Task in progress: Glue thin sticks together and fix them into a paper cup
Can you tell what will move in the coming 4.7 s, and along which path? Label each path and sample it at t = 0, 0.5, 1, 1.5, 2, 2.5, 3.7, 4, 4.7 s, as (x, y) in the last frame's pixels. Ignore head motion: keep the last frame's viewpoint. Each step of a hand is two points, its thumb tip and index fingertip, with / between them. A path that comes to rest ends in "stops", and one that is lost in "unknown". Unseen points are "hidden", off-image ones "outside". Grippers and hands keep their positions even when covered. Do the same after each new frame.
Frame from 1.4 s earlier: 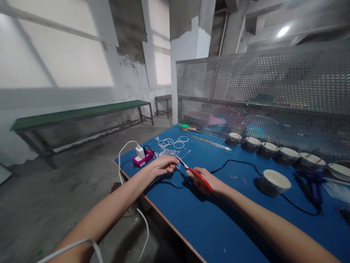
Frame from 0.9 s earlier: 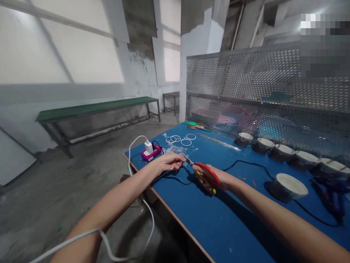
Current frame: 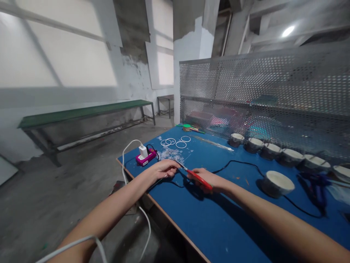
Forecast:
red and yellow scissors: (196, 177) (196, 175) (207, 153) (203, 150) (206, 147) stops
thin stick: (159, 181) (160, 184) (160, 186) (188, 190) (233, 184) (294, 208) hidden hidden (250, 215)
ball of gray yarn: hidden hidden outside outside outside outside outside (314, 229) (279, 205)
left hand: (180, 168)/(178, 167) (180, 167)/(177, 165) (174, 161)/(171, 160) (189, 161)/(187, 160) (230, 180)/(225, 178) (290, 197)/(292, 200) (297, 213)/(287, 211) (300, 218)/(289, 215) (271, 203)/(272, 200)
right hand: (186, 176)/(189, 180) (182, 174)/(193, 180) (202, 154)/(204, 152) (199, 147)/(201, 145) (241, 191)/(238, 193) (302, 210)/(293, 212) (343, 224)/outside (319, 247)/(308, 211) (275, 211)/(271, 189)

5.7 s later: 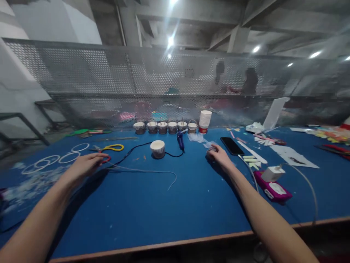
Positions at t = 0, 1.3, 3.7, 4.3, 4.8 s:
thin stick: hidden hidden (155, 177) (149, 185) (150, 183)
right hand: (208, 150)/(207, 146) (202, 166)/(199, 165) (166, 175)/(164, 163) (163, 174)/(164, 178) (160, 175)/(161, 179)

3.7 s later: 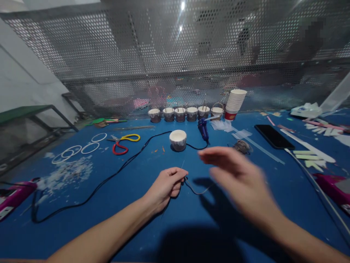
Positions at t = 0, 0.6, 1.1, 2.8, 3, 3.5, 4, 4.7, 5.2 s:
thin stick: (179, 175) (173, 184) (175, 183) (180, 177) (180, 178) (172, 181) hidden hidden hidden
blue hot glue gun: (203, 129) (203, 129) (203, 129) (197, 113) (187, 95) (125, 26) (321, 98) (252, 145) (250, 148)
short dark paper cup: (178, 140) (178, 140) (178, 140) (178, 140) (178, 140) (178, 140) (178, 140) (177, 133) (178, 126)
left hand: (189, 171)/(185, 177) (184, 171)/(184, 170) (188, 171)/(184, 174) (188, 182)/(185, 182) (188, 183)/(185, 182) (186, 176)/(182, 175) (196, 233)/(197, 237) (180, 138)/(181, 142) (178, 129)/(178, 131)
right hand: (196, 176)/(192, 160) (188, 172)/(190, 176) (185, 173)/(186, 177) (192, 114)/(193, 113) (185, 100)/(185, 97) (111, 29)/(115, 28) (262, 120)/(258, 112) (232, 148)/(232, 149) (230, 150)/(229, 152)

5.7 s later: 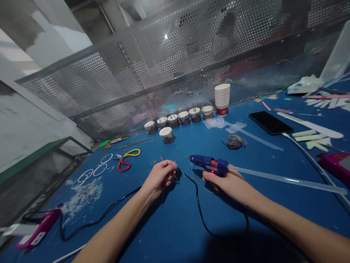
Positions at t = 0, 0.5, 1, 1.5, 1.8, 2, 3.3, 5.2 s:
blue hot glue gun: (210, 164) (200, 177) (201, 176) (201, 177) (202, 176) (201, 177) (204, 175) (214, 149)
left hand: (178, 165)/(174, 167) (179, 170)/(176, 172) stops
right hand: (203, 172)/(204, 179) (196, 182)/(202, 187) (196, 181)/(201, 187) (196, 181)/(201, 188) (197, 181)/(201, 186) (197, 181)/(202, 188) (199, 178)/(205, 187) (208, 152)/(210, 153)

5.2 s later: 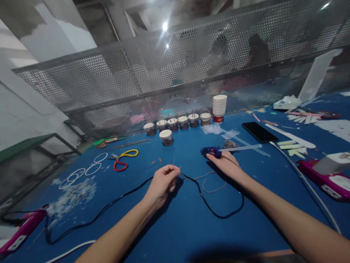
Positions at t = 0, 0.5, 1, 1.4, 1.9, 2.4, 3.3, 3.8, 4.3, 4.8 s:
thin stick: (172, 177) (171, 182) (172, 183) (175, 184) (181, 177) (184, 176) stops
left hand: (182, 170)/(178, 172) (182, 170)/(179, 172) (183, 171)/(179, 174) (186, 174)/(180, 177) (180, 170)/(183, 174) (183, 174)/(184, 175) (185, 174)/(185, 178) (185, 174)/(185, 174) (185, 175)/(186, 169) (186, 176)/(187, 168)
right hand: (207, 154)/(208, 156) (204, 177)/(205, 180) (181, 174)/(182, 175) (184, 175)/(185, 177) (193, 168)/(196, 169) (191, 169)/(194, 170) (190, 172)/(191, 172) (191, 173)/(192, 175) stops

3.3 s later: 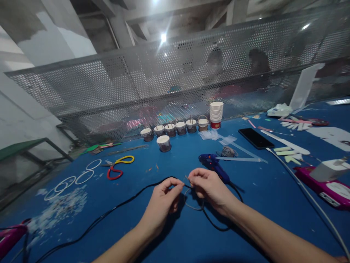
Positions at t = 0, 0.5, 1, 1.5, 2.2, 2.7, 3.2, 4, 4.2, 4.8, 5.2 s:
left hand: (184, 183)/(183, 187) (184, 183)/(184, 183) (184, 184)/(185, 177) (185, 185)/(185, 176) (183, 184)/(184, 177) (183, 187)/(186, 182) (183, 188)/(187, 183) (180, 185)/(185, 182) (179, 188)/(187, 184) (179, 187)/(188, 185) (179, 183)/(184, 181)
right hand: (189, 180)/(190, 180) (190, 182)/(191, 184) (190, 181)/(191, 183) (189, 182)/(190, 184) (188, 183)/(189, 184) (189, 179)/(186, 181) (189, 177)/(186, 181) (188, 185)/(183, 188) (188, 186)/(184, 189) (188, 181)/(186, 188) (187, 185)/(182, 189)

